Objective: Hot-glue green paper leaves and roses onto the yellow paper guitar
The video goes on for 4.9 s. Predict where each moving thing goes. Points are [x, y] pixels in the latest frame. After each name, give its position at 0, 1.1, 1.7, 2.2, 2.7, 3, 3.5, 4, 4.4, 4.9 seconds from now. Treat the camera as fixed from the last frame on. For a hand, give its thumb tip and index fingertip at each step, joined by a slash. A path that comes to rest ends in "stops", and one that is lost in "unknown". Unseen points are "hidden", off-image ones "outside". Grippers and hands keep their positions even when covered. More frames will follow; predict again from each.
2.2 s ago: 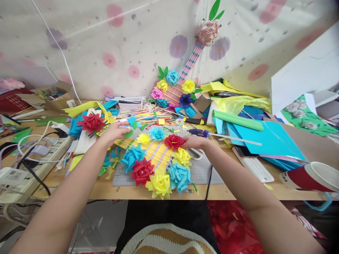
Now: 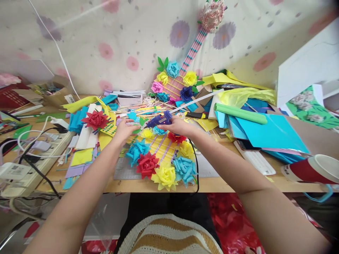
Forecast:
blue hot glue gun: [161, 119] [157, 120] [158, 119] [159, 118] [157, 118] [158, 119] [162, 118] [159, 118] [189, 110] [209, 125]
green paper leaf sprig: [139, 126] [136, 127] [136, 127] [135, 126] [135, 126] [135, 126] [134, 125] [136, 125] [130, 122] [130, 121]
left hand: [142, 127]/[135, 121] [139, 127]/[132, 123] [138, 127]/[132, 123] [138, 127]/[132, 122] [138, 126]/[132, 121] [137, 126]/[131, 122] [137, 125]/[130, 121] [139, 125]/[133, 120] [132, 124]/[126, 119] [134, 122]/[127, 117]
right hand: [157, 127]/[160, 125] [152, 128]/[156, 125] [154, 126]/[157, 124] [156, 125]/[158, 123] [153, 126]/[158, 125] [155, 127]/[159, 125] [158, 126]/[161, 124] [155, 125]/[159, 125] [182, 118]/[186, 122] [203, 128]/[207, 131]

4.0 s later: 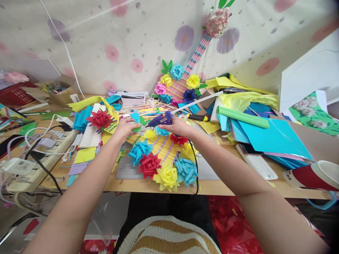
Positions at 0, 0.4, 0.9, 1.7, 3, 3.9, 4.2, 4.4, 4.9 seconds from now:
yellow paper guitar with roses: [154, 145] [154, 145] [154, 145] [154, 145] [158, 115] [160, 119] stops
blue hot glue gun: [163, 119] [192, 111] [211, 127] [210, 130] stops
green paper leaf sprig: [139, 125] [134, 122] [134, 121] [125, 118] [94, 108] [138, 132] [142, 131] [146, 130] [149, 135]
left hand: [142, 125]/[136, 120] [135, 124]/[130, 119] [137, 122]/[130, 117] [128, 119]/[121, 115] [95, 109]/[93, 105] [140, 139]/[144, 126] [146, 141]/[150, 127] [149, 139]/[153, 125] [150, 142]/[155, 128]
right hand: [158, 126]/[162, 125] [185, 119]/[189, 123] [205, 130]/[209, 133] [174, 137]/[179, 138] [150, 126]/[140, 118] [146, 128]/[142, 122] [146, 135]/[144, 131] [149, 135]/[147, 130] [152, 142]/[150, 135]

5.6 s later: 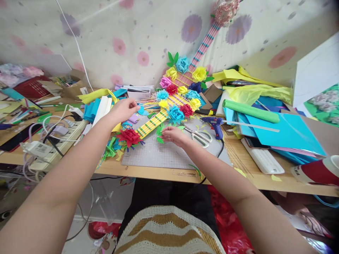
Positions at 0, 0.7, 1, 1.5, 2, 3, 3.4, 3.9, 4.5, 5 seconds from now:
green paper leaf sprig: [160, 135] [158, 142] [153, 146] [147, 145] [145, 145] [142, 145] stops
right hand: [162, 134]/[163, 132] [161, 141]/[163, 138] [156, 144]/[159, 141] [150, 144]/[155, 142] [149, 144]/[152, 142] [144, 143]/[147, 142] stops

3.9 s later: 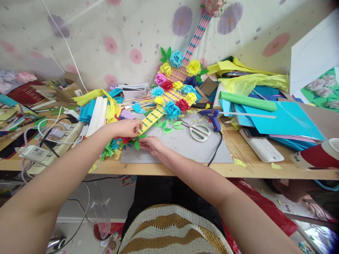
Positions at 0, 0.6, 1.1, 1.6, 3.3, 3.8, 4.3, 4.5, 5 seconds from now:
left hand: [137, 135]/[141, 129] [127, 128]/[122, 127] [127, 126]/[121, 128] [124, 133]/[119, 129] unknown

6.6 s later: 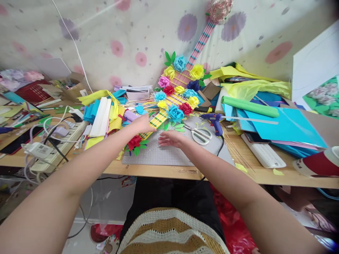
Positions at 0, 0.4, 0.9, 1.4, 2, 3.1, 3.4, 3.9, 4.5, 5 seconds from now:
yellow paper guitar with roses: [164, 114] [165, 110] [178, 101] [177, 105] [177, 105] [177, 105] [177, 105] [177, 105] [178, 104] [174, 102]
green paper leaf sprig: [139, 148] [133, 145] [149, 134] [149, 138] [149, 137] [149, 137] [149, 137] [149, 137] hidden hidden
left hand: [156, 131]/[149, 118] [157, 129]/[154, 113] [172, 117]/[166, 105] [168, 113]/[161, 98] [130, 122]/[122, 121] [131, 125]/[122, 123] [131, 124]/[122, 122] [141, 109]/[133, 102] [171, 120]/[166, 106] [168, 113]/[163, 106]
right hand: [160, 135]/[160, 135] [167, 133]/[169, 133] [168, 129]/[169, 127] [162, 127]/[166, 125] [158, 132]/[158, 127] [148, 133]/[151, 125] [147, 134]/[150, 126] [177, 124]/[174, 124] [189, 127]/[186, 126] [186, 127]/[183, 127]

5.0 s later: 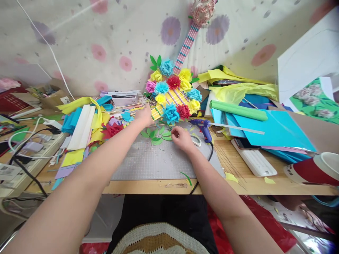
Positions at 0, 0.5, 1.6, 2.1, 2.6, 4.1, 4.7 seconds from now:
yellow paper guitar with roses: [160, 109] [143, 116] [141, 119] stops
green paper leaf sprig: hidden [87, 150] [96, 149] stops
small green paper leaf: hidden hidden [155, 139] [155, 139] [155, 139] [162, 139] [160, 140]
green paper leaf: hidden hidden hidden [170, 139] [167, 133] [171, 133] [174, 127]
left hand: [155, 120]/[149, 114] [133, 129]/[131, 116] [148, 129]/[153, 125] [148, 131]/[149, 126] [148, 131]/[146, 126] [160, 141]/[158, 134] [162, 143]/[159, 131]
right hand: [174, 136]/[171, 135] [167, 137]/[166, 132] [169, 137]/[166, 135] [168, 139]/[166, 135] [171, 139]/[165, 136] [166, 136]/[170, 133] [172, 129]/[175, 125]

